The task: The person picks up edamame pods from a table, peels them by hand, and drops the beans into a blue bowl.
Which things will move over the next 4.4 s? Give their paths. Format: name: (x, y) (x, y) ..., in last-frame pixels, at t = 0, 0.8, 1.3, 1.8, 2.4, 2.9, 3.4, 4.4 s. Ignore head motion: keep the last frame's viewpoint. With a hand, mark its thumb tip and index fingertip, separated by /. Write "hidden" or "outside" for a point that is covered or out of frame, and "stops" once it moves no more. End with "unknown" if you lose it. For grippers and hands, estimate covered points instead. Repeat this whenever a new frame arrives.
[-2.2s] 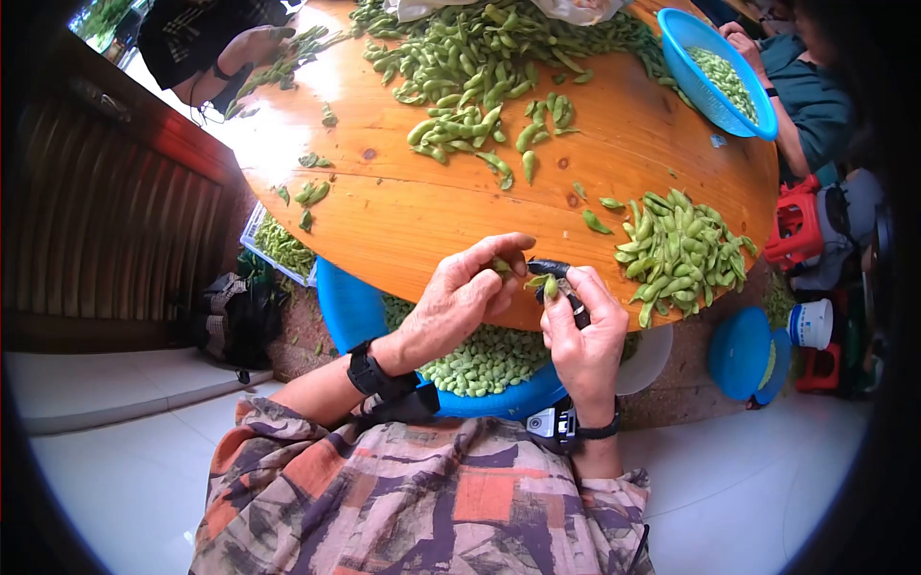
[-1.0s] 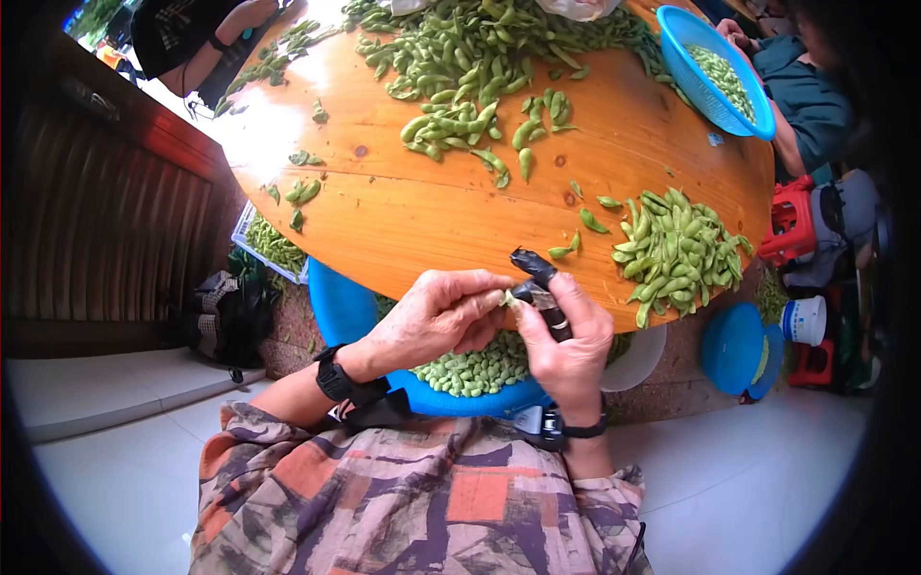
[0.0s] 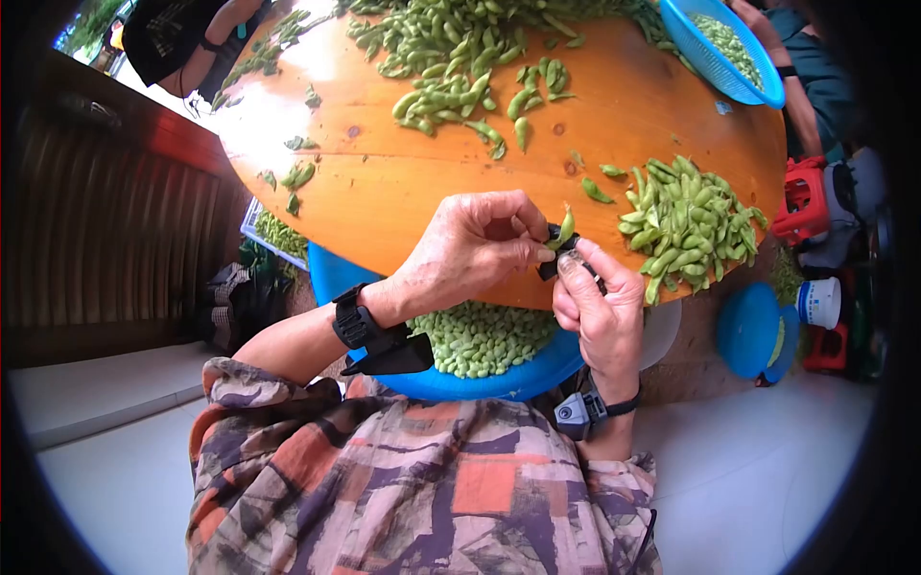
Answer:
green edamame pod: (564, 230) (547, 243) (620, 243) hidden hidden hidden hidden hidden
green edamame pod: (492, 138) (492, 138) (492, 138) (503, 133) (539, 209) (530, 242) hidden hidden
green edamame pod: (521, 134) (521, 134) (521, 134) (521, 134) (521, 134) (521, 134) (521, 134) (548, 211)
left hand: (545, 256)/(541, 241) (521, 264)/(540, 232) (494, 358)/(544, 304) (491, 124)/(506, 117) (535, 210)/(530, 222) (524, 231)/(518, 244) (469, 332)/(466, 329) (547, 209)/(533, 224)
right hand: (564, 262)/(554, 250) (547, 272)/(542, 261) (629, 269)/(628, 248) (591, 252)/(588, 225) (551, 221)/(541, 203) (544, 247)/(543, 231) (576, 274)/(576, 257) (571, 237)/(561, 214)

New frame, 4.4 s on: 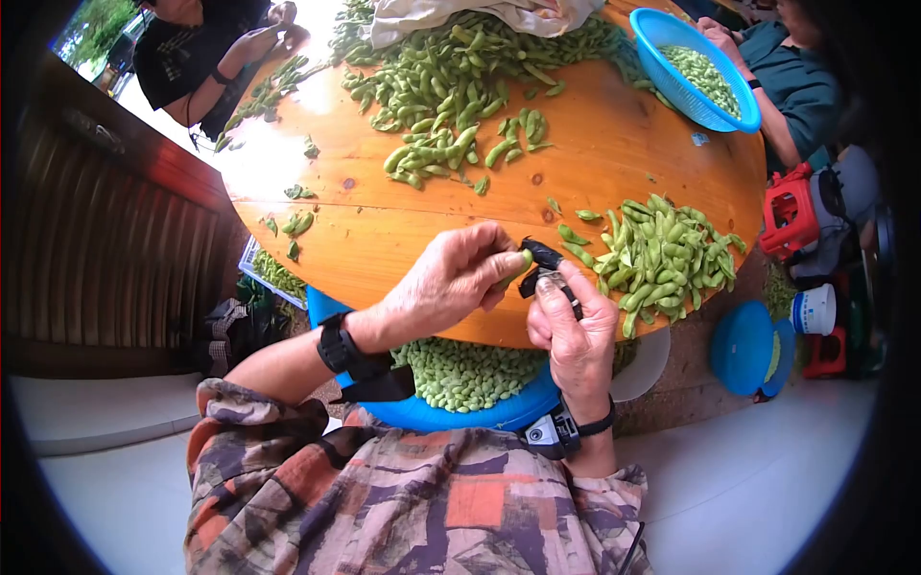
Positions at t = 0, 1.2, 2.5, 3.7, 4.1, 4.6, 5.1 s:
green edamame pod: (573, 236) (573, 236) (613, 213) (530, 252) (533, 280) (524, 273) (517, 264)
left hand: (521, 259)/(510, 272) (438, 377)/(425, 373) (607, 198)/(618, 200) (517, 256)/(503, 265) (511, 267)/(512, 288) (516, 273)/(523, 265) (507, 257)/(534, 253)
right hand: (544, 283)/(535, 262) (537, 320)/(531, 303) (585, 260)/(578, 226) (535, 270)/(523, 249) (544, 286)/(530, 268) (534, 291)/(529, 282) (529, 288)/(530, 262)

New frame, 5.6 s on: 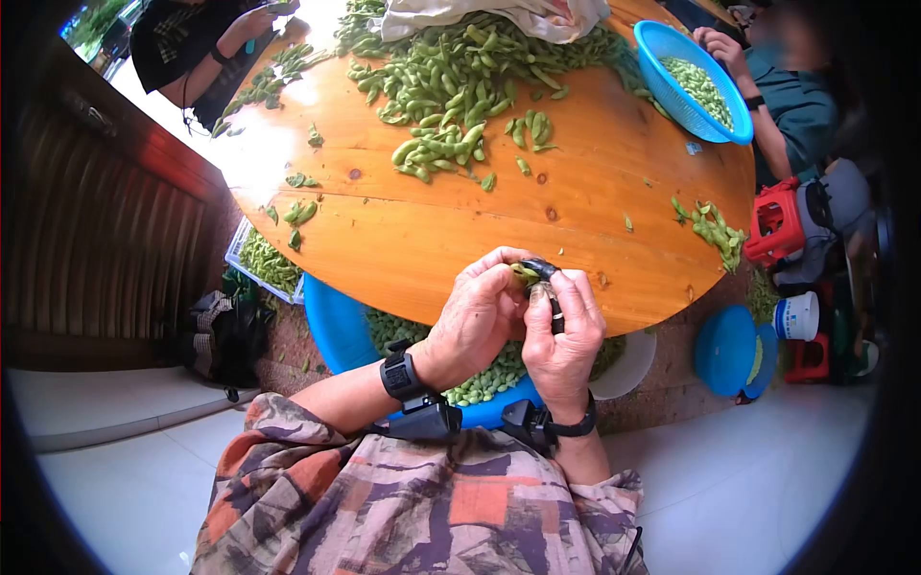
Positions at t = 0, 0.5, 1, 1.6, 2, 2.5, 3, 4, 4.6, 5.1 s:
green edamame pod: (524, 272) (523, 254) (527, 263) (523, 267) (514, 268) (517, 269) (524, 250) hidden hidden hidden
small edamame pod: (524, 167) (524, 167) (524, 167) (524, 167) (524, 167) (524, 167) (524, 167) (556, 180) (536, 244) (533, 273)
left hand: (512, 262)/(533, 256) (519, 266)/(529, 265) (515, 265)/(524, 262) (527, 263)/(525, 267) (516, 269)/(515, 270) (515, 269)/(517, 269) (516, 266)/(529, 262) (543, 180)/(540, 178) (524, 244)/(513, 244) (522, 271)/(518, 277)
right hand: (541, 293)/(543, 276) (557, 284)/(559, 260) (540, 288)/(549, 262) (536, 293)/(548, 271) (532, 295)/(542, 252) (529, 299)/(542, 255) (537, 283)/(550, 244) (610, 254)/(604, 232) (549, 263)/(538, 241) (540, 286)/(537, 268)

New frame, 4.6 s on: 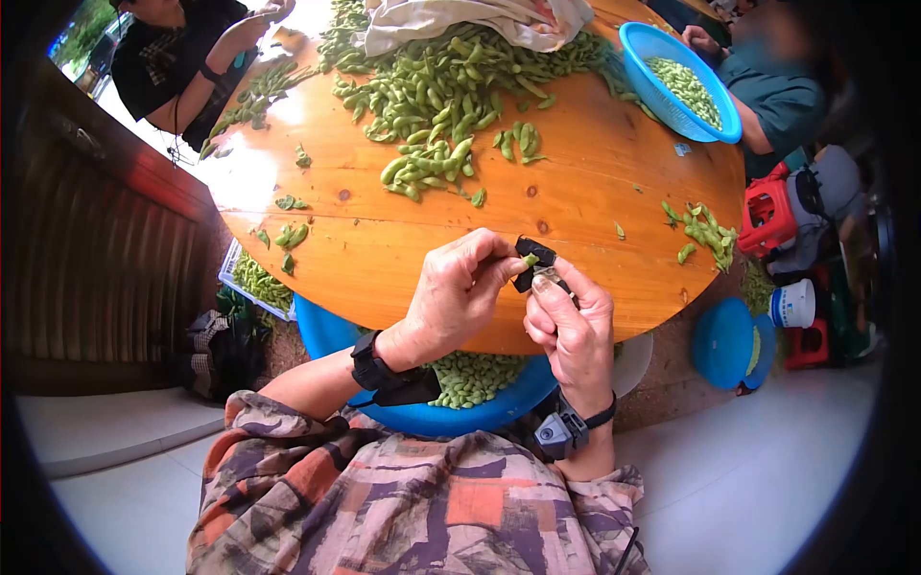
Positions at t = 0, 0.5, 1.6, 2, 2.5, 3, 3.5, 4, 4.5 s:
large blue bowl of beans: (435, 362) (435, 362) (440, 358) (448, 371) (458, 375) stops
small edamame pod: (528, 262) (527, 290) hidden hidden hidden hidden hidden hidden hidden
handful of edamame pods: (518, 142) (518, 142) (518, 142) (518, 142) (518, 142) (527, 134) (504, 233) stops
green edamame pod: hidden hidden hidden hidden hidden hidden hidden (549, 227) (527, 284)
left hand: (516, 262)/(505, 262) (515, 289)/(511, 295) (501, 419)/(504, 402) (507, 454)/(515, 430) (511, 430)/(511, 421) (536, 152)/(536, 140) (515, 190)/(513, 184) (533, 233)/(537, 226) (510, 295)/(501, 303)
right hand: (541, 280)/(530, 259) (533, 302)/(530, 285) (658, 281)/(664, 272) (656, 299)/(661, 288) (625, 294)/(629, 280) (607, 276)/(606, 257) (583, 289)/(582, 272) (582, 291)/(581, 271) (537, 309)/(521, 296)

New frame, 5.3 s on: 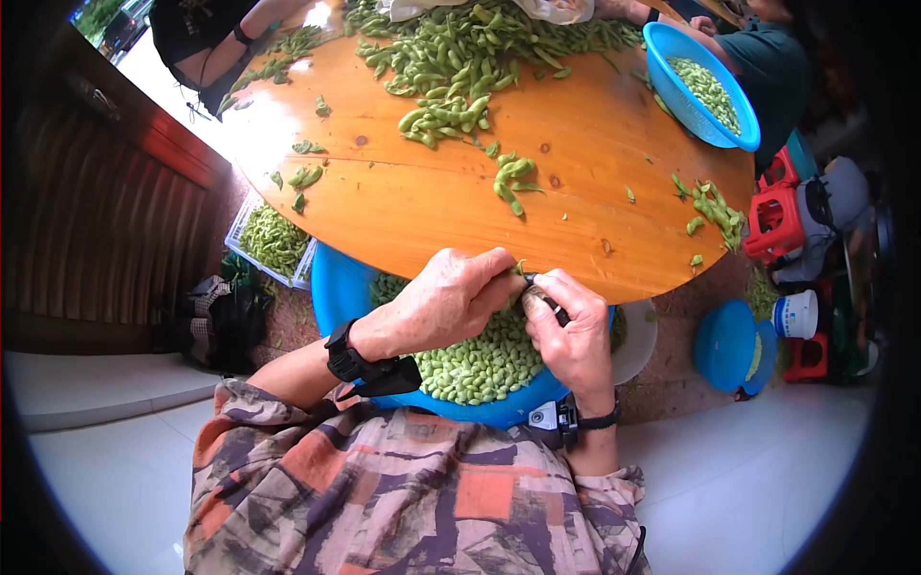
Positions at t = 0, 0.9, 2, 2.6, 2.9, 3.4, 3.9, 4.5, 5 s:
green edamame pod: (520, 273) (524, 279) (556, 261) (689, 255) stops
green edamame pod: hidden hidden hidden hidden (548, 211) (528, 269) (520, 295) (600, 265) (652, 244)
left hand: (516, 286)/(503, 276) (522, 287)/(541, 290) (547, 262)/(551, 256) (511, 172)/(510, 162) (536, 220)/(536, 212) (524, 277)/(521, 274) (529, 297)/(520, 300) (485, 303)/(516, 267) (506, 198)/(523, 190)
right hand: (530, 303)/(528, 290) (538, 301)/(543, 284) (624, 265)/(632, 248) (648, 254)/(651, 238) (582, 242)/(569, 230) (546, 279)/(538, 266) (538, 303)/(533, 285) (511, 317)/(514, 283) (640, 269)/(643, 242)

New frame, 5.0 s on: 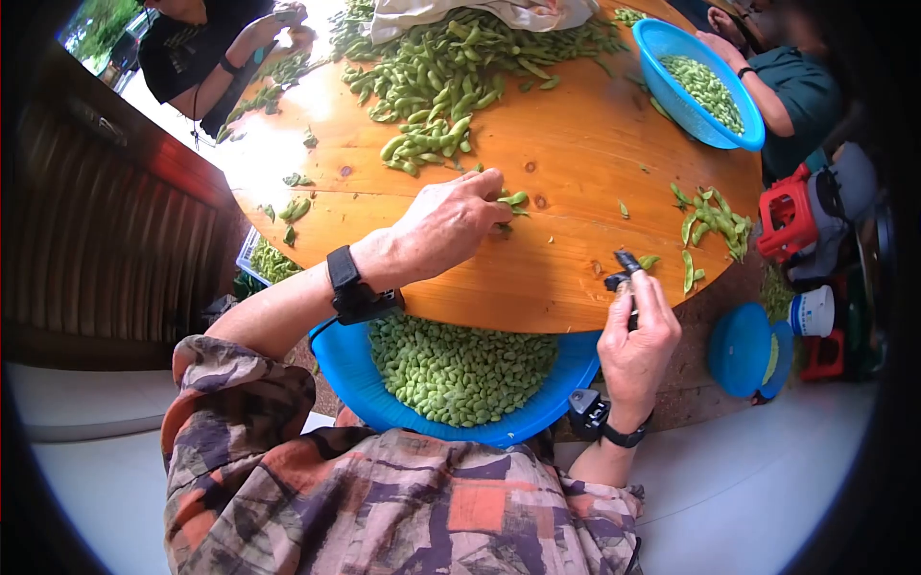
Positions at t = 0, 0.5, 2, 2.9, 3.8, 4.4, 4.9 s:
green edamame pod: hidden (550, 288) (496, 313) (487, 325) (671, 284) stops
green edamame pod: hidden hidden hidden hidden hidden (553, 271) (522, 319)
left hand: (487, 224)/(504, 215) (535, 285)/(532, 290) (506, 313)/(517, 314) (496, 313)/(492, 339) (489, 282)/(502, 274) (538, 283)/(537, 279) (513, 321)/(509, 327)
right hand: (628, 294)/(631, 266) (556, 296)/(546, 280) (530, 319)/(534, 305) (522, 318)/(521, 298) (687, 275)/(702, 260) (565, 294)/(561, 271) (536, 323)/(531, 314)

